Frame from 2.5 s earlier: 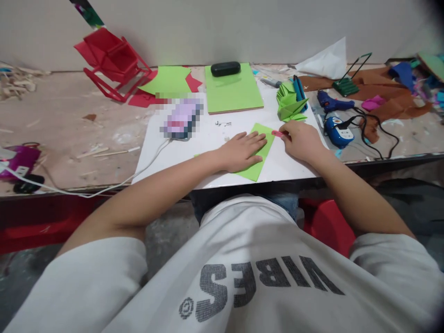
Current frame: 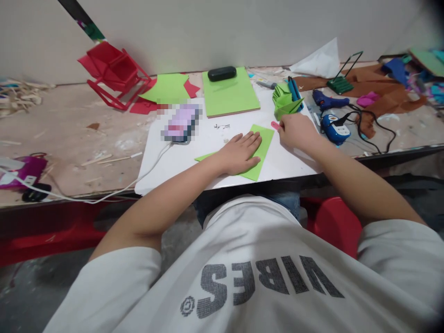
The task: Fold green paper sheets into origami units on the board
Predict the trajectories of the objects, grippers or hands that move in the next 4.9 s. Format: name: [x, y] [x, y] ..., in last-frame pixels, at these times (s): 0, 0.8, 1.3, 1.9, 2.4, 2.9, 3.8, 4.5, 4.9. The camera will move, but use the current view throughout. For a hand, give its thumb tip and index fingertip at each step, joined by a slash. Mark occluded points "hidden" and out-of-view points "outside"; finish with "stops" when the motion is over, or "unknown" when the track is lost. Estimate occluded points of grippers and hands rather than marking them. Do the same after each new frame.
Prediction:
green paper sheet: [251, 159] [247, 165] [251, 160] [249, 155] [242, 158] [239, 159] [238, 153] [229, 118] [237, 152]
pink flat creasing tool: [276, 126] [259, 165] [257, 185] hidden hidden hidden [303, 133] stops
left hand: [258, 158]/[260, 138] [255, 153]/[258, 137] [253, 152]/[258, 137] [235, 145]/[247, 129] [238, 134]/[242, 123] [230, 126]/[235, 120] [234, 118]/[235, 121] [210, 86]/[197, 93] [229, 137]/[227, 124]
right hand: [277, 125]/[281, 129] [258, 164]/[257, 165] [264, 175]/[255, 182] [269, 133]/[267, 127] [256, 155]/[250, 137] [254, 155]/[250, 141] [249, 134]/[252, 128] [263, 87]/[255, 77] [253, 126]/[248, 108]

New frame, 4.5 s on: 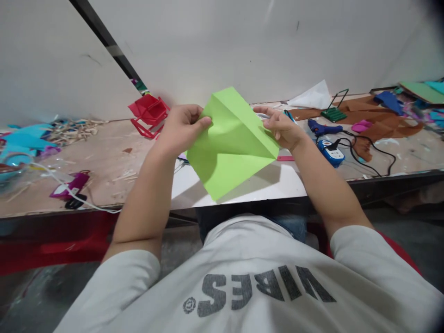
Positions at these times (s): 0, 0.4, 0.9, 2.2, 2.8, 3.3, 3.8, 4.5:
green paper sheet: [230, 144] [239, 172] [238, 208] [240, 205] [240, 194] [242, 198] [237, 198] [230, 178]
left hand: [215, 123]/[205, 127] [231, 160]/[231, 148] [235, 210]/[247, 180] [248, 194]/[253, 171] [255, 187]/[256, 170] [257, 187]/[259, 167] [256, 186]/[259, 166] [259, 189]/[263, 169]
right hand: [255, 122]/[252, 114] [252, 151]/[248, 136] [263, 171]/[260, 166] [270, 169]/[266, 170] [269, 169]/[267, 166] [276, 168]/[271, 170] [275, 174]/[273, 169] [280, 168]/[275, 168]

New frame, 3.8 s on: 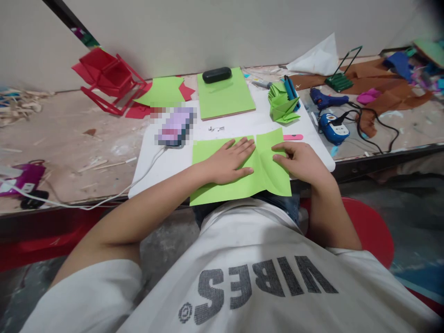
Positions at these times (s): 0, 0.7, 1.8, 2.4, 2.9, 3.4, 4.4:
green paper sheet: [232, 183] [223, 162] [224, 151] [223, 157] stops
narrow green paper strip: hidden [275, 157] [271, 155] [275, 154] [276, 155] [276, 154] [280, 139]
left hand: [253, 170]/[255, 146] [257, 172]/[259, 150] [249, 182]/[252, 172] [256, 169]/[258, 155] [260, 171]/[260, 163] [261, 175]/[262, 166] [265, 181]/[262, 165]
right hand: [274, 155]/[270, 149] [278, 148]/[273, 147] [272, 159]/[267, 156] [280, 155]/[274, 152] [280, 158]/[277, 155] [283, 161]/[279, 159] [293, 159]/[283, 154]

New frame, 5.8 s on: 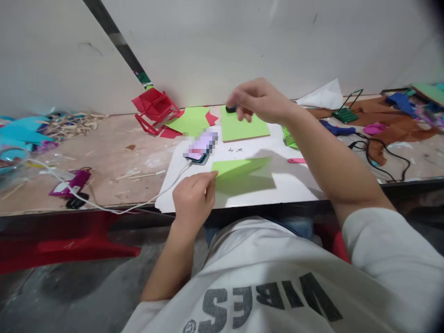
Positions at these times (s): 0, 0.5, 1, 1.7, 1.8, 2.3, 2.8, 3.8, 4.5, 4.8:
green paper sheet: [237, 168] [239, 116] [247, 113] [235, 108] [234, 104] [231, 119] [232, 140] [237, 152] [234, 154] [233, 157]
left hand: [212, 178]/[219, 175] [216, 113]/[215, 112] [227, 123]/[206, 112] [217, 120]/[212, 127] [214, 118]/[209, 126] [209, 117]/[200, 118] [227, 129]/[220, 120] [238, 137]/[237, 135] [237, 137]/[235, 137] [233, 133]/[226, 123]
right hand: [223, 98]/[230, 111] [264, 124]/[258, 102] [263, 115]/[275, 116] [253, 131]/[259, 126] [252, 124]/[260, 126] [249, 129]/[253, 128] [243, 134]/[248, 123] [244, 125]/[252, 133] [245, 132]/[250, 135] [246, 136]/[250, 139]

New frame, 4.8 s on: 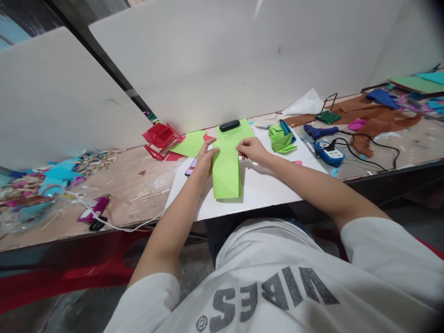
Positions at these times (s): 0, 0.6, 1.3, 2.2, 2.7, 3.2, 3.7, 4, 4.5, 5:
green paper sheet: [226, 168] [229, 175] [229, 180] [234, 180] [236, 182] [238, 183] [240, 174] [240, 175] stops
left hand: [222, 148]/[217, 141] [225, 153]/[222, 148] [226, 156]/[223, 150] [228, 157]/[226, 152] [229, 158]/[228, 151] [229, 156]/[227, 151] [224, 152]/[223, 146] [226, 152]/[224, 145] [228, 153]/[225, 146] [232, 155]/[226, 152]
right hand: [235, 149]/[238, 151] [233, 154]/[236, 156] [230, 155]/[235, 158] [227, 155]/[236, 158] [226, 156]/[235, 158] [226, 156]/[235, 158] [229, 154]/[231, 148] stops

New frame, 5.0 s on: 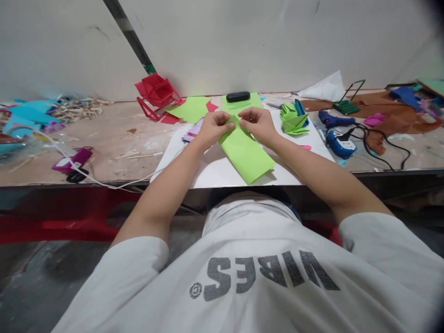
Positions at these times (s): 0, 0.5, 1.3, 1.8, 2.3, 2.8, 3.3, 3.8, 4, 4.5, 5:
green paper sheet: [246, 153] [244, 118] [232, 119] [231, 117] [230, 117] [231, 117] [232, 119] [231, 121] stops
left hand: [238, 126]/[231, 122] [237, 116]/[232, 112] [237, 118]/[235, 114] [238, 121]/[234, 114] [238, 122]/[233, 110] [239, 122]/[234, 113] [215, 96]/[234, 106] [219, 101]/[225, 101] [224, 104]/[222, 103] [225, 104]/[224, 107] [225, 105]/[223, 107]
right hand: [236, 123]/[239, 120] [245, 98]/[255, 109] [244, 113]/[247, 119] [244, 115]/[248, 121] [244, 116]/[248, 121] [243, 116]/[248, 120] [237, 115]/[247, 120] [236, 117]/[246, 122] [236, 117]/[246, 122] [235, 117]/[246, 122] [235, 121]/[245, 122]

